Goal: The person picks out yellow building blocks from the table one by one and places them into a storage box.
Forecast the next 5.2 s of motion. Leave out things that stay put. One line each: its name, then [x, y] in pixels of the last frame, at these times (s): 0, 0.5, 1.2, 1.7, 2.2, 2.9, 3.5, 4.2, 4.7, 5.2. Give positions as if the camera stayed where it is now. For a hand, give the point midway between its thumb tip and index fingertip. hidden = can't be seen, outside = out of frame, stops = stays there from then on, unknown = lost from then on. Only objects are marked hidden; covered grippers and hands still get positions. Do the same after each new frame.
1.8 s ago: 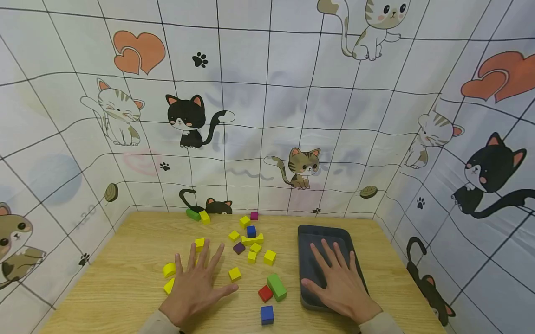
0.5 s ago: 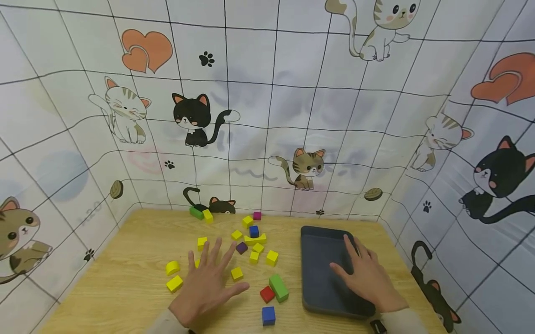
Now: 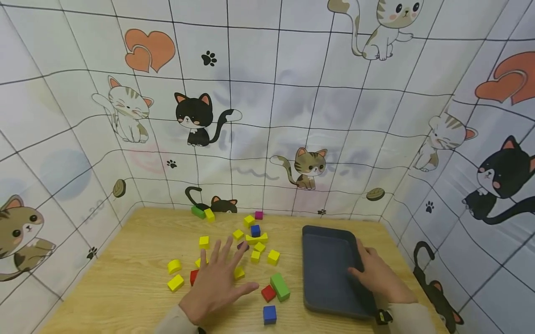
yellow cube block: [273, 257] [273, 257] [273, 257] [273, 257] [279, 258] [281, 258] [300, 261] [340, 289] [346, 297] [351, 304]
left hand: [254, 264] [260, 264] [278, 259] [288, 256] [285, 258] [285, 259] [307, 262] [347, 293] [362, 306] [354, 297]
right hand: [356, 255] [364, 263] [363, 265] stops

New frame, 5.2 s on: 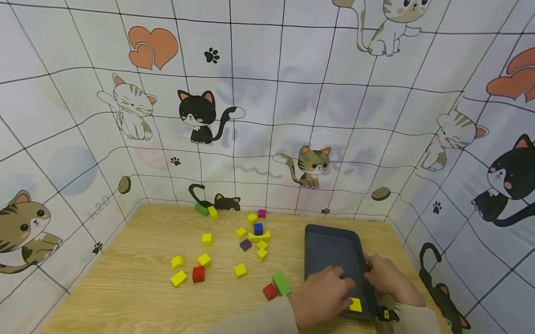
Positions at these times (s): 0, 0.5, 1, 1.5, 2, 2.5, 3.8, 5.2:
yellow cube block: [262, 254] [262, 254] [262, 254] [263, 255] [263, 254] [263, 255] [278, 254] [334, 296]
left hand: [356, 298] [321, 270] [285, 257] [268, 256] [269, 256] [268, 257] [286, 257] [341, 299]

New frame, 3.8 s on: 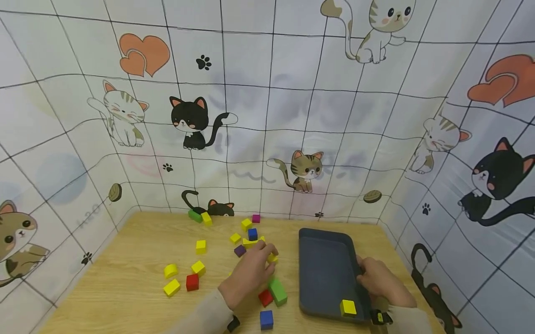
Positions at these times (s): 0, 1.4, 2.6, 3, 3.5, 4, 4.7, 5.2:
yellow cube block: [273, 259] [329, 299] stops
left hand: [280, 261] [336, 302] [328, 283] [302, 264] [275, 256] [267, 255] [264, 260] [266, 264]

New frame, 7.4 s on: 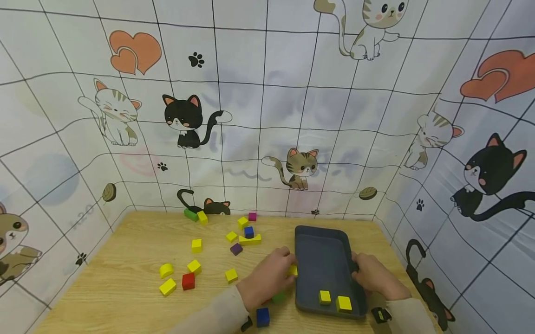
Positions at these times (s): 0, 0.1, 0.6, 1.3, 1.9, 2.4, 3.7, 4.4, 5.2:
yellow cube block: [294, 271] [296, 272] [308, 282] [315, 295] stops
left hand: [300, 272] [302, 274] [315, 285] [322, 297] [316, 282] [293, 263] [255, 245] stops

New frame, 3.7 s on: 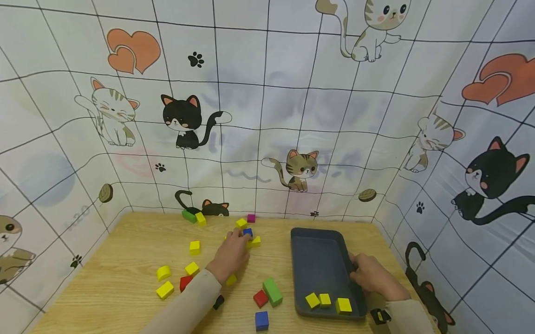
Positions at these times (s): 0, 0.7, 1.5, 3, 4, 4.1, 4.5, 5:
yellow arch block: [252, 243] [253, 246] [254, 247] [275, 248] [307, 267] [310, 269] [317, 279] [316, 285]
left hand: [254, 247] [250, 248] [250, 248] [273, 251] [304, 270] [307, 272] [314, 281] [317, 286]

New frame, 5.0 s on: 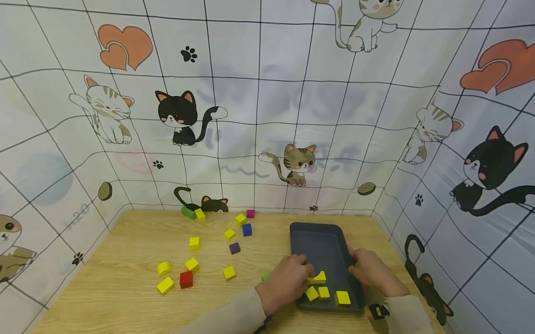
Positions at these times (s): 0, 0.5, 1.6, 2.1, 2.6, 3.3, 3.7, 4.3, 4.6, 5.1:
yellow cube block: [229, 273] [229, 273] hidden [229, 272] [229, 271] [241, 262] [264, 256] [297, 253] [303, 256] [302, 261]
left hand: [315, 280] [312, 277] [254, 267] [238, 276] [236, 273] [249, 265] [273, 260] [303, 258] [309, 258] [307, 261]

